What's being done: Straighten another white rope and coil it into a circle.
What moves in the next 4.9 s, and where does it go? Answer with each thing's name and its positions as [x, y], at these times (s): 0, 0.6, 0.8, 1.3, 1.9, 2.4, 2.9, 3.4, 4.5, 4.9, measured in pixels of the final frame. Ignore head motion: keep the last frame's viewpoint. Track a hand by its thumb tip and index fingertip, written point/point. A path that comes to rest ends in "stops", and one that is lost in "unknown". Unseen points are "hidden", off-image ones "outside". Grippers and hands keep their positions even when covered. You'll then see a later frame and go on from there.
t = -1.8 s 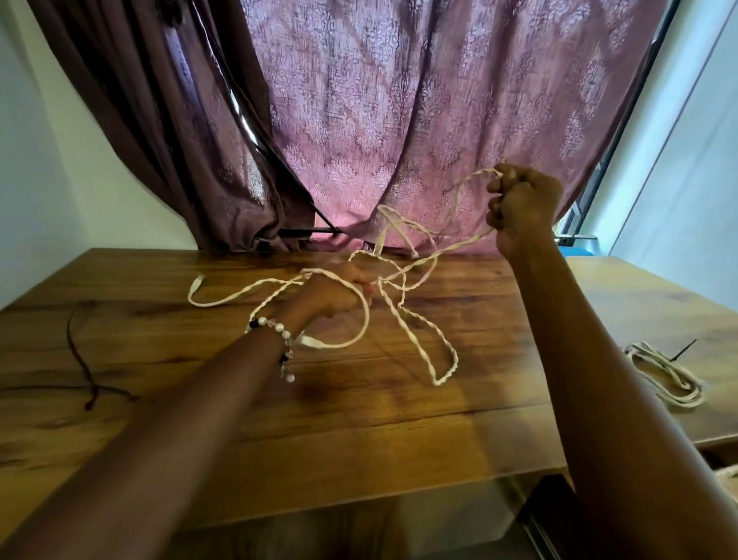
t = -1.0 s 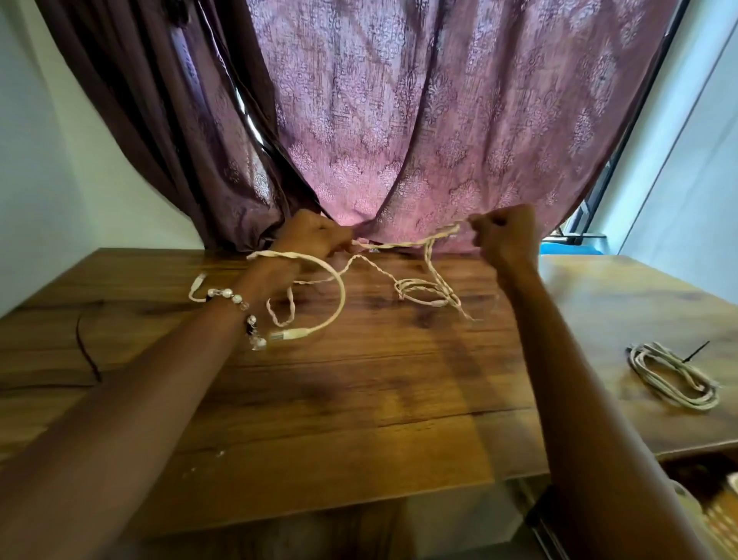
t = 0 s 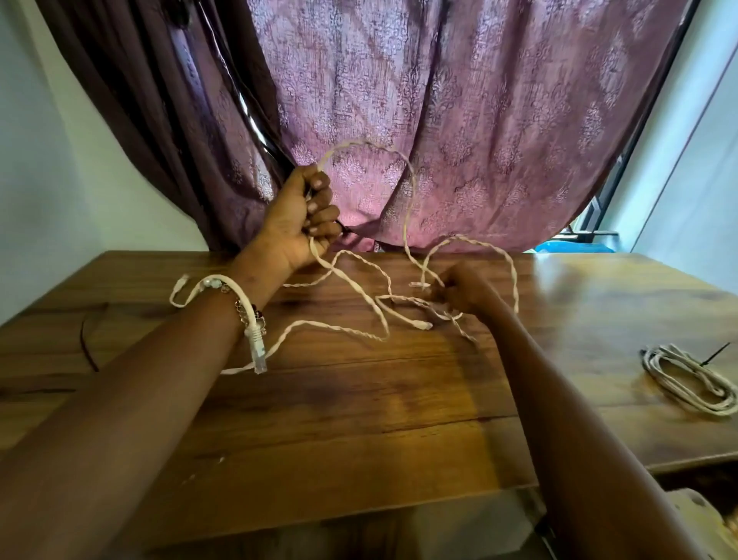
white twisted rope: [369, 303] [410, 327] [438, 326] [443, 336] [437, 329] [419, 335] [364, 322] [354, 354] [362, 300] [381, 299]
white twisted rope: [381, 271] [409, 292] [415, 274] [436, 267] [437, 267] [433, 277] [366, 304] [370, 299] [372, 285] [361, 284]
left hand: [324, 172]/[316, 189] [395, 271]/[398, 275] [437, 285]/[434, 294] [446, 306]/[422, 281] [413, 278]/[411, 284] [393, 283]/[384, 282] [347, 327]/[345, 332] [298, 392]/[308, 380] [312, 336]/[340, 337] [295, 343]/[325, 342]
right hand: [431, 293]/[437, 299] [445, 233]/[457, 241] [434, 226]/[438, 226] [472, 207]/[464, 170] [471, 220]/[463, 208] [464, 169]/[449, 171] [411, 243]/[410, 226] [473, 257]/[469, 242] [432, 258]/[426, 241] [323, 328]/[301, 315]

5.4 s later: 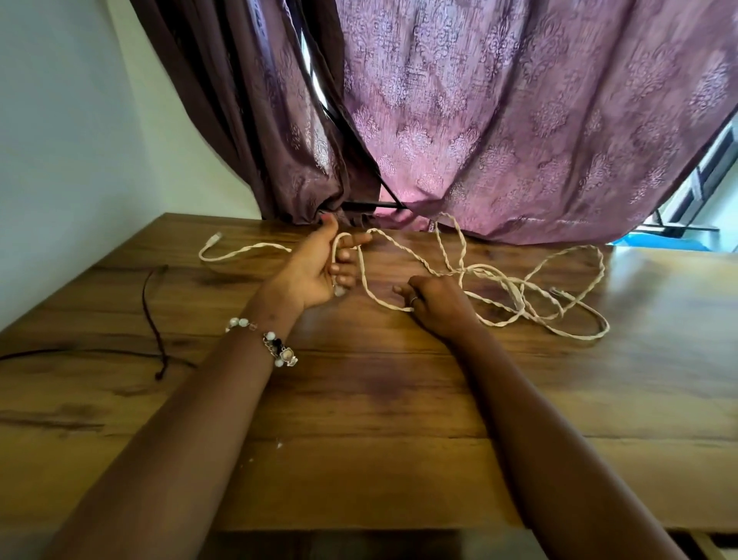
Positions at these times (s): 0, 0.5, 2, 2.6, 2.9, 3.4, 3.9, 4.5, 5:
white twisted rope: [461, 277] [455, 253] [390, 269] [357, 246] [329, 286] [372, 285] [358, 252] [346, 270] [378, 291]
left hand: [334, 214]/[373, 241] [384, 264]/[394, 279] [380, 239]/[384, 275] [289, 194]/[305, 214] [301, 201]/[317, 226] [386, 248]/[386, 288] [331, 205]/[337, 229] [357, 227]/[367, 242] [381, 253]/[381, 283]
right hand: [398, 286]/[414, 301] [396, 289]/[393, 275] [402, 255]/[408, 255] [395, 288]/[396, 274] [374, 296]/[354, 292] [382, 274]/[393, 256] [422, 260]/[423, 268] [360, 279]/[355, 263] [394, 263]/[406, 258]

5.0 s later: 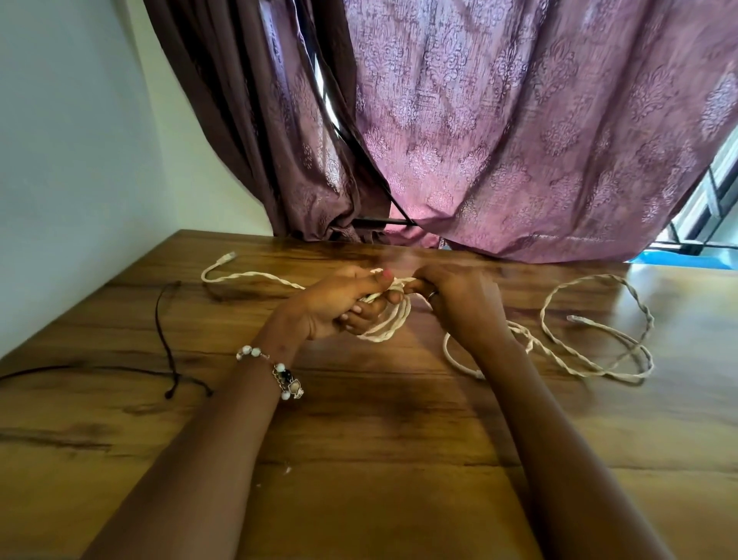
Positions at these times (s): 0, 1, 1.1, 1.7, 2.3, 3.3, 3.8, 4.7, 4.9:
white twisted rope: [390, 309] [361, 295] [379, 298] [384, 278] [341, 255] [401, 295] [403, 299] [401, 325] [401, 325]
left hand: [393, 272]/[393, 302] [382, 251]/[385, 280] [396, 265]/[397, 299] [365, 239]/[367, 259] [285, 212]/[303, 234] [384, 237]/[416, 271] [389, 236]/[409, 272] [404, 265]/[403, 277] [392, 257]/[400, 277]
right hand: [406, 282]/[417, 276] [368, 304]/[368, 289] [391, 286]/[400, 271] [424, 289]/[431, 246] [389, 286]/[379, 281] [407, 266]/[401, 254] [435, 271]/[423, 262] [407, 269]/[408, 275] [402, 277]/[397, 275]

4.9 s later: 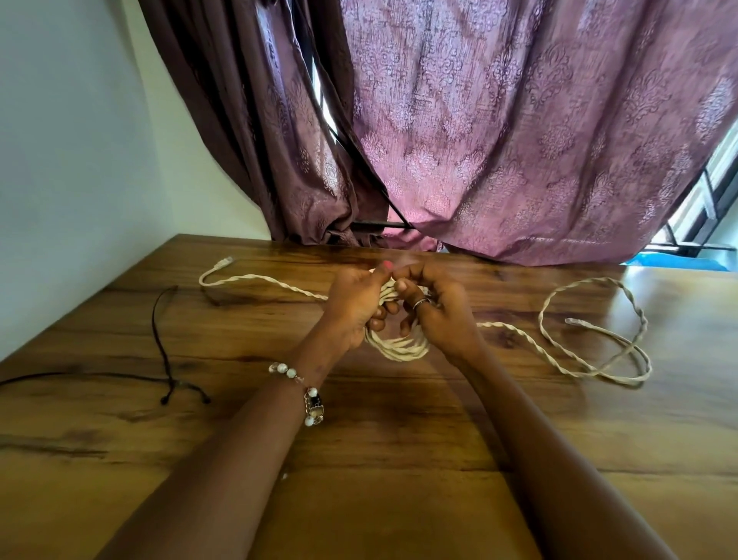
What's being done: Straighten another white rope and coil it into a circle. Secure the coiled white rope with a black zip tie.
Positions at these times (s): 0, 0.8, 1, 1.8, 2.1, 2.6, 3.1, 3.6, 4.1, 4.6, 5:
white twisted rope: [398, 329] [387, 327] [368, 331] [286, 338] [291, 344] [294, 348] [308, 330] [334, 321] [321, 319] [327, 321] [346, 315]
black zip tie: [158, 342] [158, 342] [158, 342] [153, 333] [163, 347] [179, 314] [252, 266] [315, 284] [287, 337] [278, 325] [282, 271]
black zip tie: [101, 374] [101, 374] [101, 374] [101, 374] [101, 374] [106, 349] [171, 316] stops
left hand: [389, 261]/[397, 280] [361, 258]/[359, 282] [327, 264]/[325, 273] [159, 382]/[187, 364] [177, 372]/[187, 366] [217, 366]/[220, 364] [263, 262]/[262, 268] [327, 299]/[335, 290] [326, 295]/[339, 284] [325, 302]/[332, 296] [269, 280]/[290, 268]
right hand: [399, 281]/[394, 278] [379, 274]/[367, 290] [357, 274]/[357, 291] [289, 289]/[309, 304] [293, 294]/[307, 309] [298, 295]/[304, 319] [314, 274]/[332, 304] [331, 268]/[339, 269] [326, 296]/[305, 274] [333, 276]/[321, 284] [357, 266]/[344, 275]

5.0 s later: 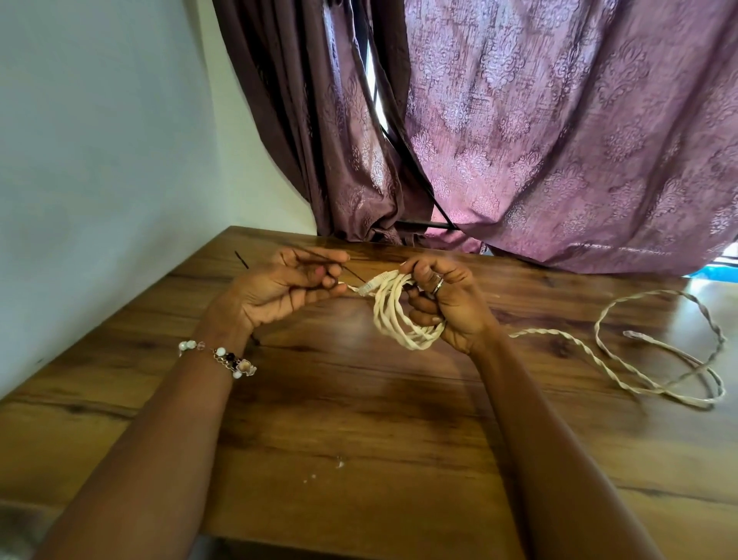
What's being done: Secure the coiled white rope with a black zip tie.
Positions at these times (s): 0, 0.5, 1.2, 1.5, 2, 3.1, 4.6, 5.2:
white twisted rope: [401, 312] [399, 339] [399, 319] [400, 317] [395, 312] [389, 315] [400, 333] [408, 338]
black zip tie: [340, 266] [336, 265] [359, 324] [358, 326] [357, 315] [352, 313] [378, 279] [390, 273]
left hand: [329, 273]/[347, 262] [317, 246]/[323, 240] [374, 264]/[374, 274] [380, 268]/[380, 277] [379, 269]/[378, 277] [374, 272]/[369, 281] [358, 231]/[367, 239] [334, 234]/[340, 247]
right hand: [416, 263]/[401, 272] [391, 299]/[384, 307] [399, 282]/[390, 276] [397, 276]/[402, 276] [402, 269]/[399, 267] [391, 277]/[389, 269] [379, 296]/[378, 295] [393, 295]/[391, 297]

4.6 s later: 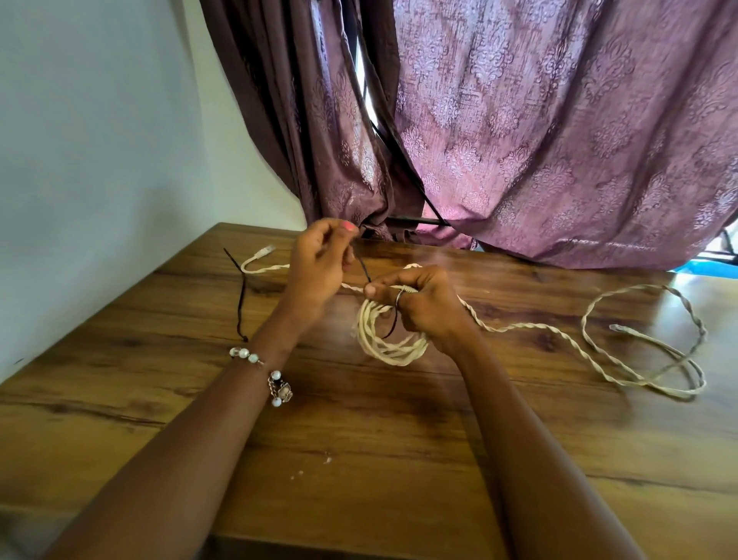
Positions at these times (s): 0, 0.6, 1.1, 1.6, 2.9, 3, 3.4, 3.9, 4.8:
white twisted rope: [389, 329] [397, 333] [384, 320] [377, 323] [395, 327] [397, 328] [404, 328] [409, 336] [411, 341]
black zip tie: [367, 275] [378, 269] [369, 272] [357, 272] [393, 250] [396, 249] [423, 238] [446, 220] [452, 225]
left hand: [346, 227]/[356, 235] [322, 230]/[329, 243] [350, 247]/[365, 257] [344, 239]/[355, 254] [387, 284]/[395, 298] [388, 286]/[398, 300] [399, 285]/[411, 279] [419, 280]/[414, 282] [428, 291]/[423, 298]
right hand: [368, 292]/[367, 291] [382, 291]/[380, 293] [385, 269]/[374, 278] [373, 275]/[369, 293] [394, 274]/[390, 277] [395, 275]/[394, 274] [419, 247]/[413, 248] [432, 240]/[433, 237] [445, 243]/[441, 241]

